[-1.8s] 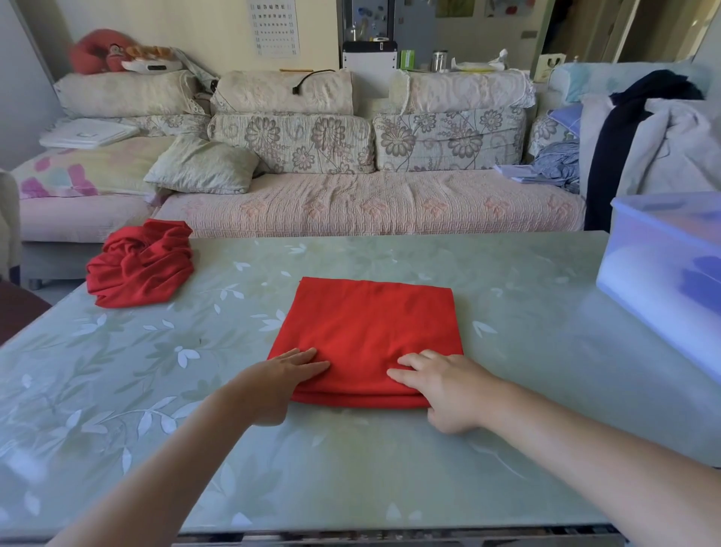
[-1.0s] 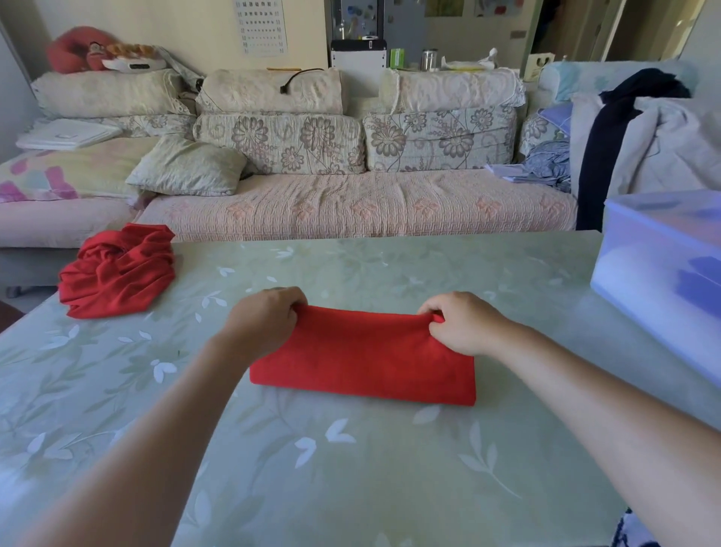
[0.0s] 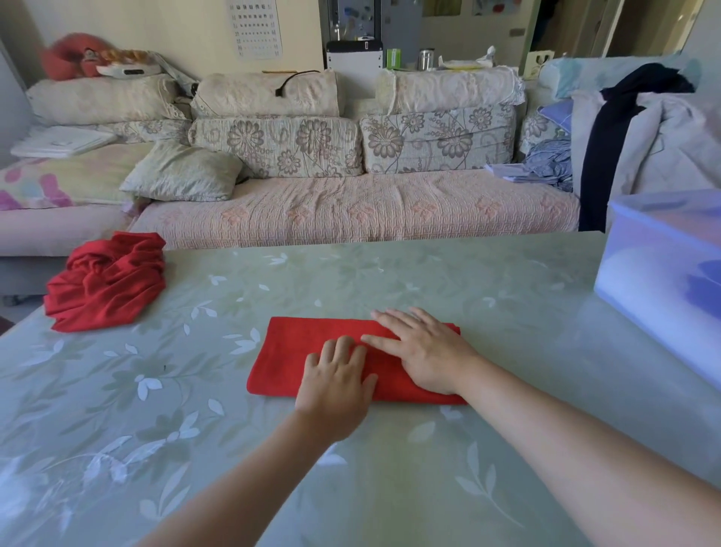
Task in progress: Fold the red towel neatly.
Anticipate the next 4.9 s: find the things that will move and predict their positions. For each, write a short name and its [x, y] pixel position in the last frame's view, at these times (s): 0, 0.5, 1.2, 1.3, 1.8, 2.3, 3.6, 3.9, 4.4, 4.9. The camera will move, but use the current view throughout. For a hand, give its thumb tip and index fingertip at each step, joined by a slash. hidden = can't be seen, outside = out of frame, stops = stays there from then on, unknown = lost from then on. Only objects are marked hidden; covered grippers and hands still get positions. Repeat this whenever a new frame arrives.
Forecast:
red towel: [358, 359] [373, 370] [375, 391] [377, 391] [371, 389] [372, 376] [372, 361] [383, 368] [377, 360] [385, 369]
left hand: [375, 377]/[361, 356] [339, 357]/[344, 325] [387, 441]/[377, 376] [379, 459]/[382, 389] [385, 509]/[388, 426] [337, 408]/[356, 388] [350, 414]/[357, 388] [350, 365]/[335, 369] [377, 400]/[368, 349] [365, 390]/[360, 351]
right hand: [405, 347]/[366, 334] [404, 374]/[398, 343] [444, 440]/[396, 422] [445, 471]/[401, 425] [433, 436]/[408, 416] [417, 413]/[400, 395] [409, 397]/[390, 369] [407, 356]/[418, 358] [398, 366]/[387, 344] [416, 381]/[404, 363]

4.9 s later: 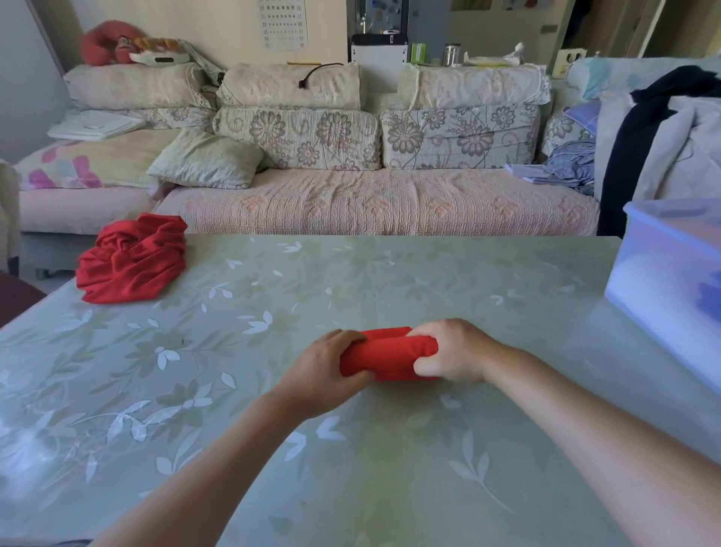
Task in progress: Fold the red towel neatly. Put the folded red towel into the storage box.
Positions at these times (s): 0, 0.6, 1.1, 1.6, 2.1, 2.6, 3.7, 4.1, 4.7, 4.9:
red towel: [389, 355] [394, 344] [406, 349] [554, 361] [615, 364] [602, 368] [705, 242] [694, 268] [686, 274] [683, 273]
left hand: [369, 373]/[366, 337] [383, 330]/[388, 307] [401, 368]/[396, 312] [548, 377]/[541, 322] [634, 343]/[614, 324] [576, 369]/[598, 332] [675, 252]/[694, 211] [689, 240]/[680, 249] [713, 259]/[687, 262] outside/[692, 251]
right hand: [418, 368]/[407, 351] [409, 323]/[389, 310] [436, 369]/[410, 316] [604, 388]/[573, 331] [642, 383]/[638, 328] [669, 395]/[634, 345] outside outside outside/[715, 249] outside/[712, 249]

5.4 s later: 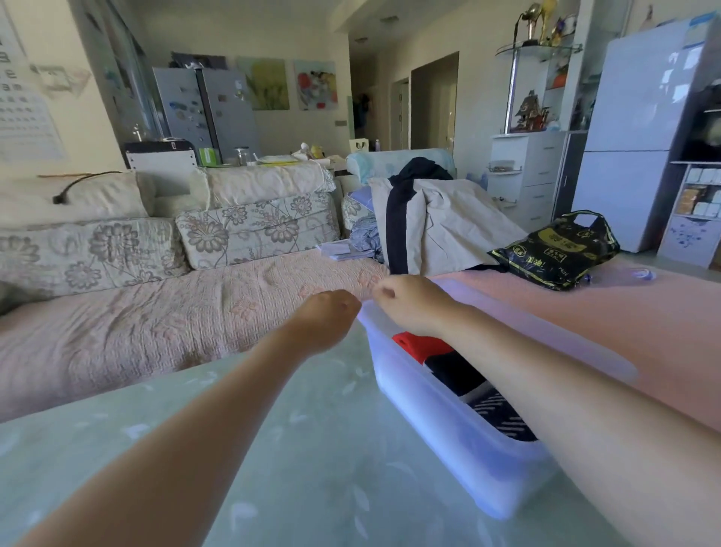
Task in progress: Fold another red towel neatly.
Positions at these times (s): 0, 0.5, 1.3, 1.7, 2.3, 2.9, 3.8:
left hand: [354, 299]/[355, 304] outside outside outside outside outside outside
right hand: [381, 294]/[388, 309] outside outside outside outside outside outside

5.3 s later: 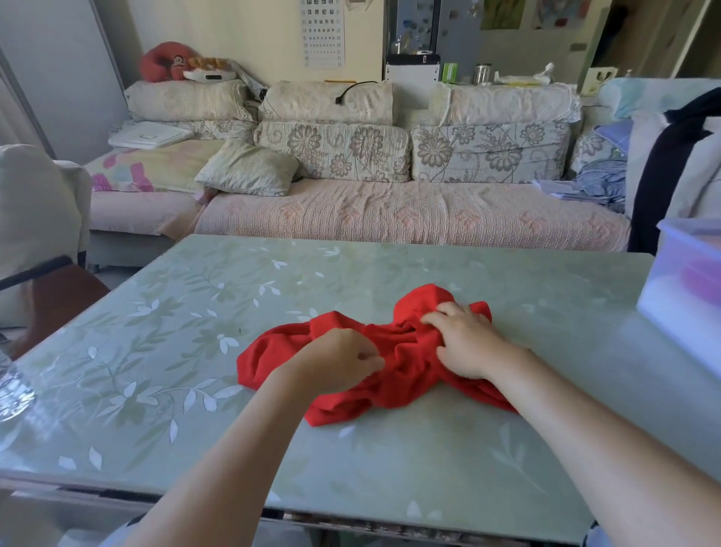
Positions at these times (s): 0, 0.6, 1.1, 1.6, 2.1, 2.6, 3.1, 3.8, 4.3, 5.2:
red towel with black label: [389, 359] [419, 352] [420, 383] [395, 363] [384, 361] [422, 355] [419, 358] [444, 325] [446, 333] [466, 351]
left hand: [377, 361]/[372, 371] [400, 332]/[410, 331] [336, 360]/[364, 333] [241, 302]/[246, 281] [352, 387]/[349, 355] [322, 346]/[340, 333] [306, 281]/[305, 289] [335, 372]/[332, 338] [341, 384]/[349, 362] [389, 290]/[385, 284]
right hand: [439, 346]/[423, 319] [488, 339]/[489, 323] [433, 378]/[403, 367] [412, 338]/[409, 339] [379, 372]/[374, 355] [436, 335]/[422, 327] [399, 325]/[400, 323] [393, 349]/[372, 323] [435, 363]/[423, 355] [439, 309]/[435, 276]

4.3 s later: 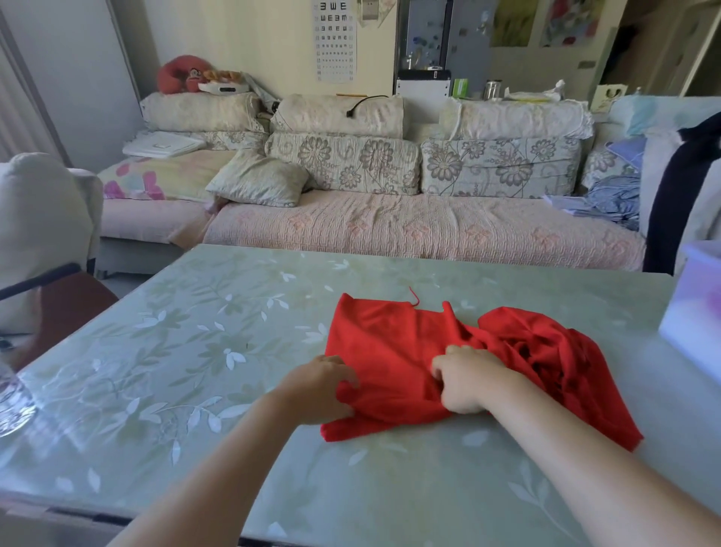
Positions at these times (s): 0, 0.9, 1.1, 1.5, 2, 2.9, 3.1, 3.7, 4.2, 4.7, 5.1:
red towel with black label: [462, 355] [483, 375] [519, 383] [503, 384] [489, 389] [424, 374] [389, 342] [348, 352] [374, 357] [364, 361] [372, 360]
left hand: [351, 407]/[359, 383] [403, 309]/[399, 302] [505, 396]/[514, 387] [440, 388]/[428, 361] [428, 365]/[419, 357] [290, 275]/[290, 281] [181, 300]/[186, 296] [250, 362]/[231, 343] [363, 374]/[359, 356] [427, 350]/[441, 330] [448, 407]/[438, 350]
right hand: [450, 387]/[437, 377] [455, 330]/[450, 296] [508, 325]/[484, 301] [512, 336]/[512, 343] [465, 344]/[449, 332] [352, 292]/[346, 287] [284, 313]/[267, 275] [311, 371]/[323, 332] [425, 379]/[413, 352] [523, 369]/[497, 329] [571, 358]/[540, 343]

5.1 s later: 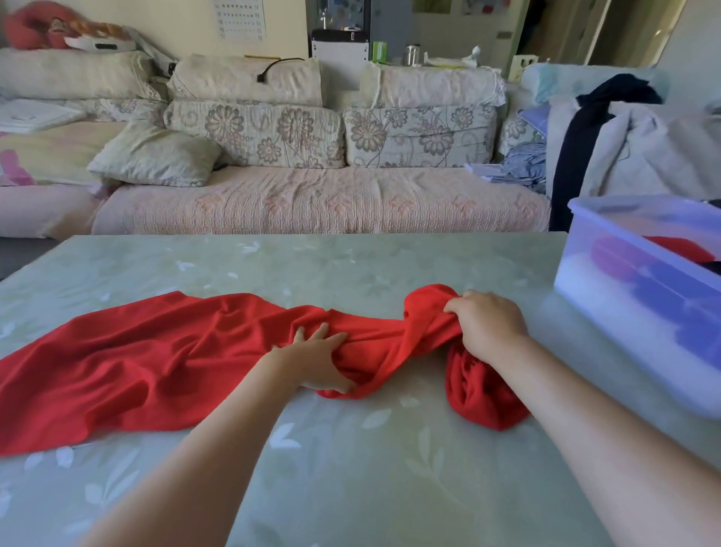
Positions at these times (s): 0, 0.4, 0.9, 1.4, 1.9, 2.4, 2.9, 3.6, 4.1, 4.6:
red towel with black label: [270, 352] [292, 352] [302, 344] [306, 352] [299, 350] [330, 358] [349, 358] [367, 360] [371, 363] [414, 370]
left hand: [354, 390]/[346, 331] [393, 340]/[395, 316] [384, 292]/[396, 284] [449, 373]/[459, 375] [403, 373]/[395, 332] [413, 364]/[405, 323] [440, 347]/[459, 317] [447, 331]/[447, 340] [415, 325]/[439, 300] [482, 293]/[487, 292]
right hand: [470, 323]/[443, 312] [484, 328]/[484, 298] [514, 291]/[486, 271] [492, 316]/[473, 312] [443, 328]/[414, 308] [579, 340]/[575, 338] [559, 335]/[541, 331] [548, 340]/[551, 339] [527, 345]/[489, 326] [606, 331]/[593, 321]

